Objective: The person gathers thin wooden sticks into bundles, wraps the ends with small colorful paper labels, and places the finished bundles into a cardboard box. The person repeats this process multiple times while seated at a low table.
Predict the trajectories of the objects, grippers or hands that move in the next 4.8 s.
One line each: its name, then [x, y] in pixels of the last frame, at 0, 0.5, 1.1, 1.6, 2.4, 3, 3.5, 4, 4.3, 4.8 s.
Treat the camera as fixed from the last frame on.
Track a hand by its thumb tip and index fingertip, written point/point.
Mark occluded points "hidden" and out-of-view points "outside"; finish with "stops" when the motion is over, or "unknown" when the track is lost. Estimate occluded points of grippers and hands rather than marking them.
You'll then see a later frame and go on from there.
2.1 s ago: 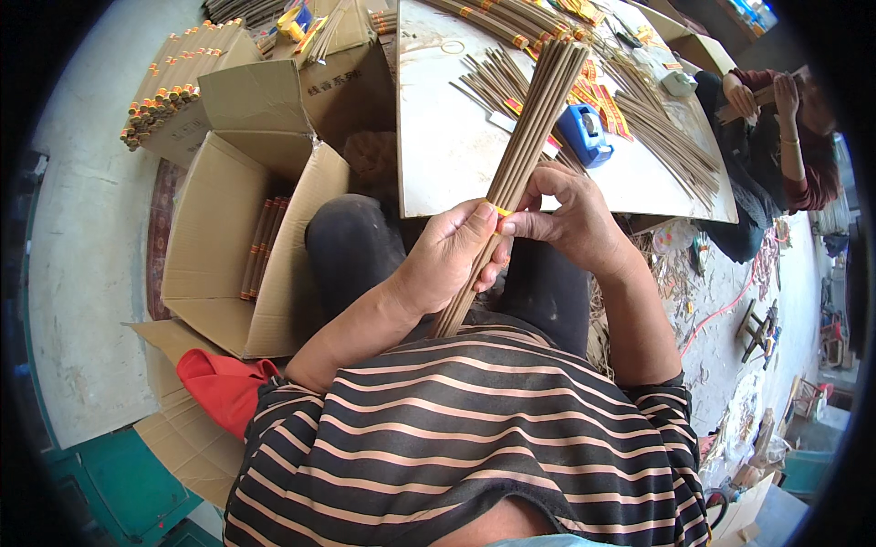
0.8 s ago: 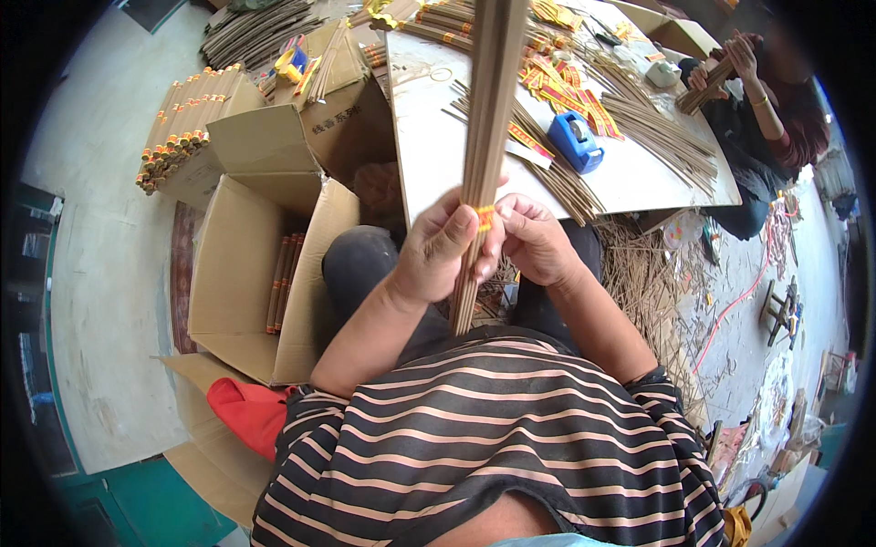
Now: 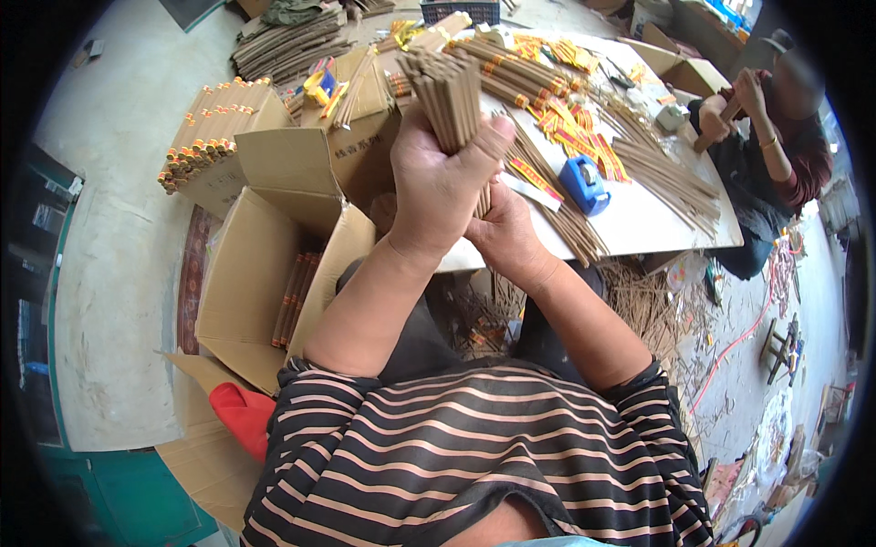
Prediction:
bundle of thin wooden sticks: [463, 150] [480, 163] [475, 170] [470, 167] [458, 217] [466, 166] [469, 163] [457, 179] [459, 169] [468, 155]
left hand: [504, 124]/[483, 129] [531, 138]/[498, 114] [523, 117]/[492, 77] [516, 115]/[497, 82] [429, 74]/[424, 107] [521, 104]/[485, 107] [517, 104]/[486, 118] [488, 78]/[473, 99] [506, 92]/[476, 113] [520, 106]/[492, 121]
right hand: [442, 218]/[456, 181] [446, 204]/[449, 178] [445, 199]/[444, 179] [445, 193]/[446, 174] [428, 244]/[449, 239] [437, 186]/[439, 161] [440, 176]/[439, 152] [429, 190]/[444, 189] [432, 197]/[444, 190] [446, 179]/[446, 165]

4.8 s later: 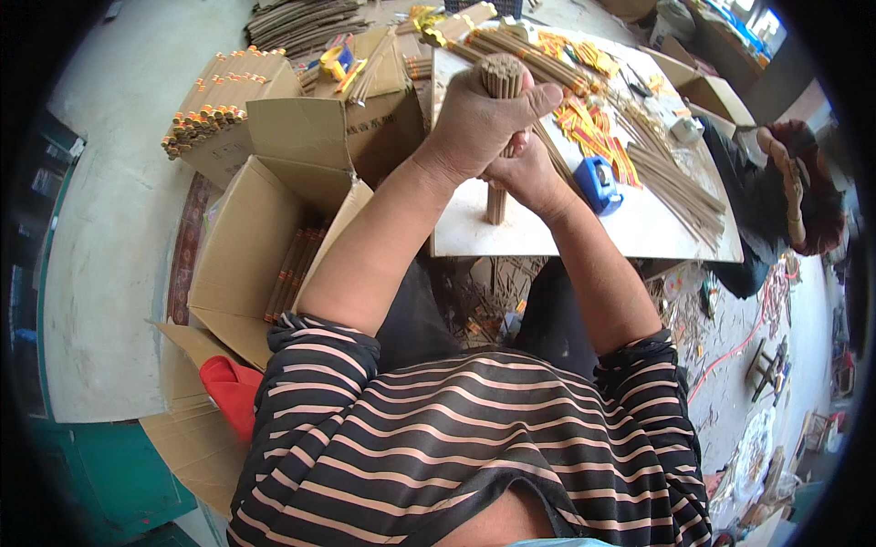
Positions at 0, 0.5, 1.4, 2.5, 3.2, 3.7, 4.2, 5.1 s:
bundle of thin wooden sticks: [500, 139] [499, 149] [512, 158] [513, 239] [488, 274] [486, 246] [470, 267] [471, 291]
left hand: [562, 98]/[532, 108] [555, 84]/[522, 101] [570, 119]/[541, 127] [530, 84]/[510, 86] [517, 183]/[495, 163] [554, 213]/[521, 200] [518, 199]/[485, 189] [466, 179]/[438, 166]
right hand: [472, 161]/[472, 148] [460, 182]/[469, 175] [474, 169]/[479, 142] [467, 246]/[480, 252] [451, 282]/[452, 253] [448, 263]/[460, 222] [441, 269]/[454, 229] [432, 295]/[447, 268]

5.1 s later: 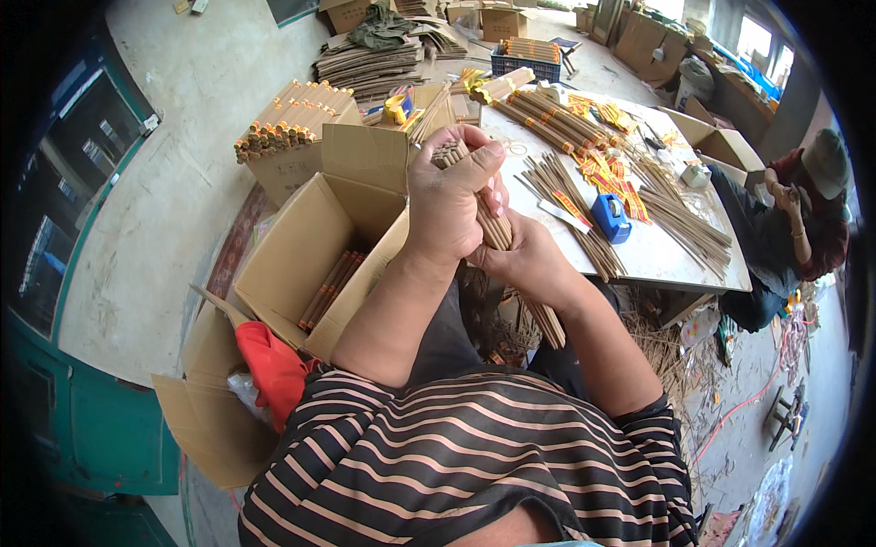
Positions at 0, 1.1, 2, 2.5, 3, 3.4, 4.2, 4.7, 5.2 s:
bundle of thin wooden sticks: [498, 235] [462, 175] [456, 308] [449, 317] [461, 328] [467, 330] [482, 326] [478, 322] [494, 329]
red and yellow paper label: [564, 216] [564, 216] [550, 213] [514, 308] [513, 293] [505, 290] [521, 291] [517, 289] [525, 292]
left hand: [496, 144]/[482, 143] [527, 148]/[504, 142] [497, 292]/[491, 290] [499, 291]/[494, 288] [522, 305]/[510, 302] [520, 317]/[515, 303] [512, 280]/[523, 306] [510, 279]/[522, 289] [519, 290]/[519, 270]
right hand: [469, 247]/[481, 235] [460, 255]/[466, 203] [553, 214]/[557, 223] [519, 305]/[524, 316] [521, 293]/[521, 302] [507, 291]/[515, 302] [520, 295]/[527, 311] [521, 297]/[539, 294] [525, 295]/[517, 299]

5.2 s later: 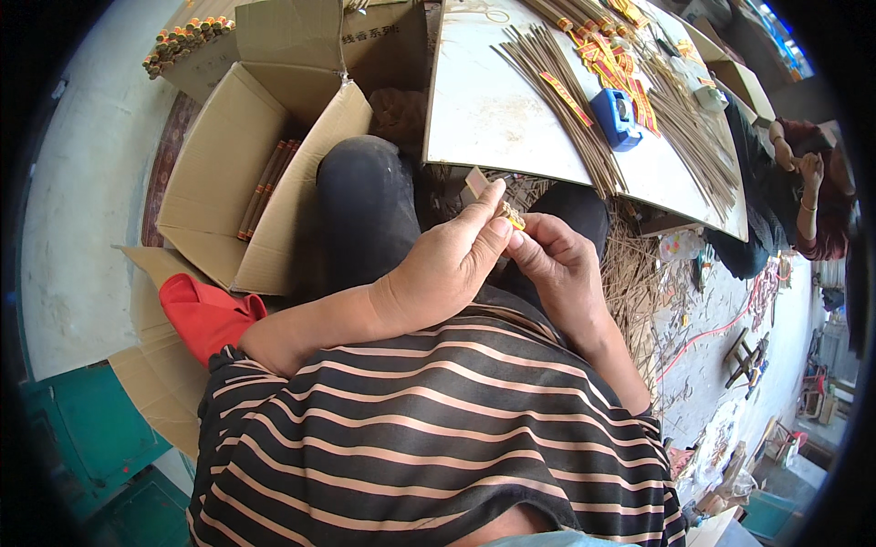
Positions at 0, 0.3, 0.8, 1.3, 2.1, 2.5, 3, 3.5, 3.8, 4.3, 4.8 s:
bundle of thin wooden sticks: [463, 276] [459, 283] [470, 293] [475, 291] [473, 293] [468, 291] [469, 291] [449, 277] [444, 277] [443, 278] [463, 274]
red and yellow paper label: [509, 222] [514, 238] [525, 257] [529, 255] [536, 276] [530, 270] [531, 270] [517, 248] [506, 235] [501, 234] [522, 234]
left hand: [502, 225]/[501, 185] [509, 245]/[518, 198] [534, 264]/[508, 204] [538, 263]/[521, 217] [507, 225]/[526, 223] [515, 231]/[529, 222] [517, 234]/[545, 243] [506, 234]/[510, 207] [504, 226]/[502, 225] [490, 209]/[503, 229] [514, 209]/[524, 230]
right hand: [511, 233]/[497, 230] [515, 255]/[495, 241] [530, 290]/[520, 259] [542, 280]/[525, 261] [547, 290]/[531, 262] [541, 291]/[528, 264] [544, 293]/[526, 266] [530, 259]/[538, 235] [508, 246]/[515, 248] [511, 241]/[515, 238] [515, 254]/[519, 219]

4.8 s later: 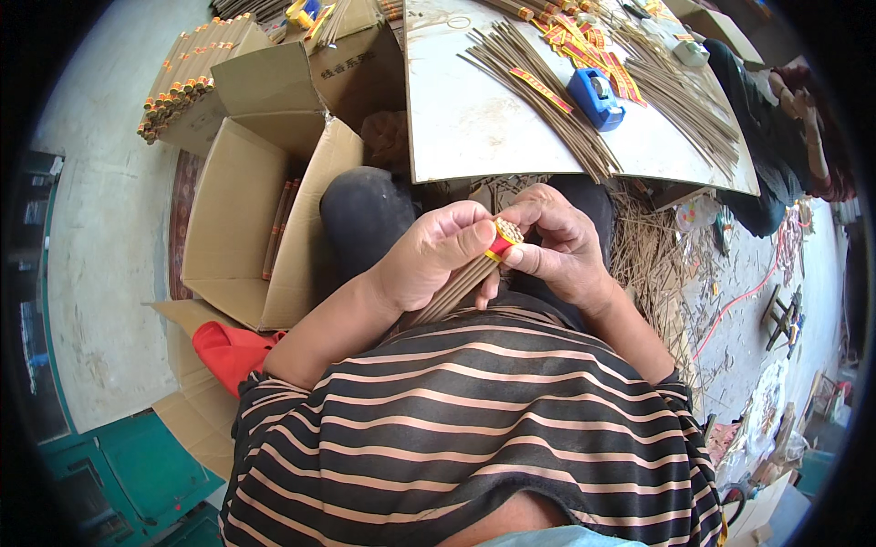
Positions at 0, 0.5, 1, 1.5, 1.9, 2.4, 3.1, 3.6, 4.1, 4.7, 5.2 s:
bundle of thin wooden sticks: [452, 290] [464, 277] [483, 245] [477, 245] [471, 250] [464, 254] [438, 258] stops
red and yellow paper label: [502, 241] [517, 232] [523, 220] [518, 220] [515, 224] [510, 220] [480, 199] [491, 204] stops
left hand: [486, 219]/[506, 236] [516, 230]/[526, 246] [524, 218]/[522, 239] [519, 218]/[518, 237] [516, 221]/[517, 239] [509, 217]/[510, 240] [494, 214]/[492, 220] [504, 227]/[495, 218] [503, 226]/[490, 216] [499, 228]/[501, 226] [480, 193]/[498, 220]
right hand: [500, 261]/[498, 227] [511, 255]/[519, 225] [616, 111]/[619, 114] [615, 105]/[613, 109] [614, 121]/[613, 126] [613, 116]/[613, 124] [514, 227]/[521, 226] [499, 217]/[508, 218] [498, 209]/[516, 215] [493, 218]/[520, 217] [488, 222]/[521, 218]

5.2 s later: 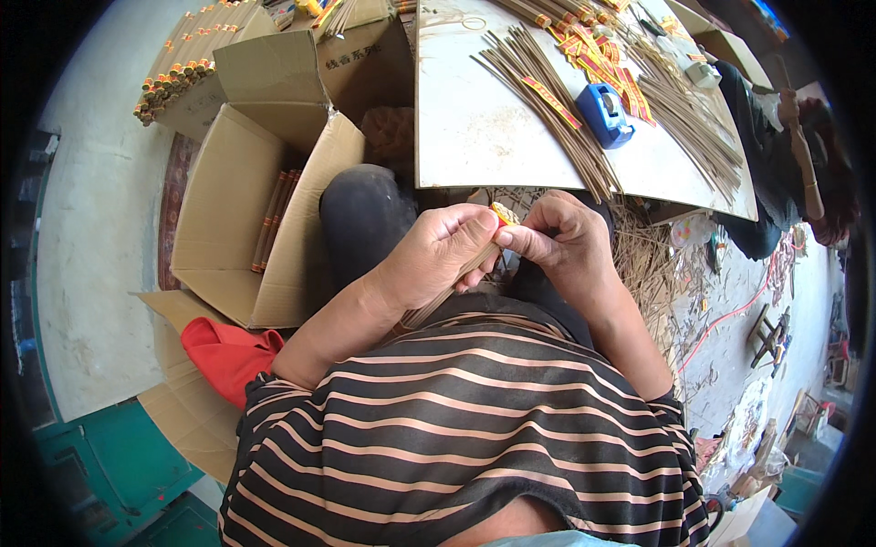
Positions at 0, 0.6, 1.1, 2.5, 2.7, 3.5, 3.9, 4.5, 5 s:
bundle of thin wooden sticks: [449, 276] [444, 278] [441, 281] [527, 71] [471, 91] [451, 164] [454, 165] [467, 122] [488, 71]
red and yellow paper label: [501, 219] [496, 231] [495, 234] [507, 155] [527, 220] [529, 295] [529, 322] [508, 229] [490, 167]
left hand: [492, 211]/[506, 238] [480, 196]/[521, 192] [479, 199]/[527, 193] [438, 166]/[441, 159] [437, 95]/[417, 43] [413, 13]/[412, 6] outside [552, 50]/[497, 60] outside/[522, 18]
right hand: [497, 241]/[529, 237] [504, 243]/[503, 219] [509, 235]/[495, 215] [481, 86]/[499, 95] [450, 146]/[464, 143] [436, 206]/[463, 193] [426, 196]/[444, 185] [430, 160]/[442, 111] [451, 95]/[462, 76]

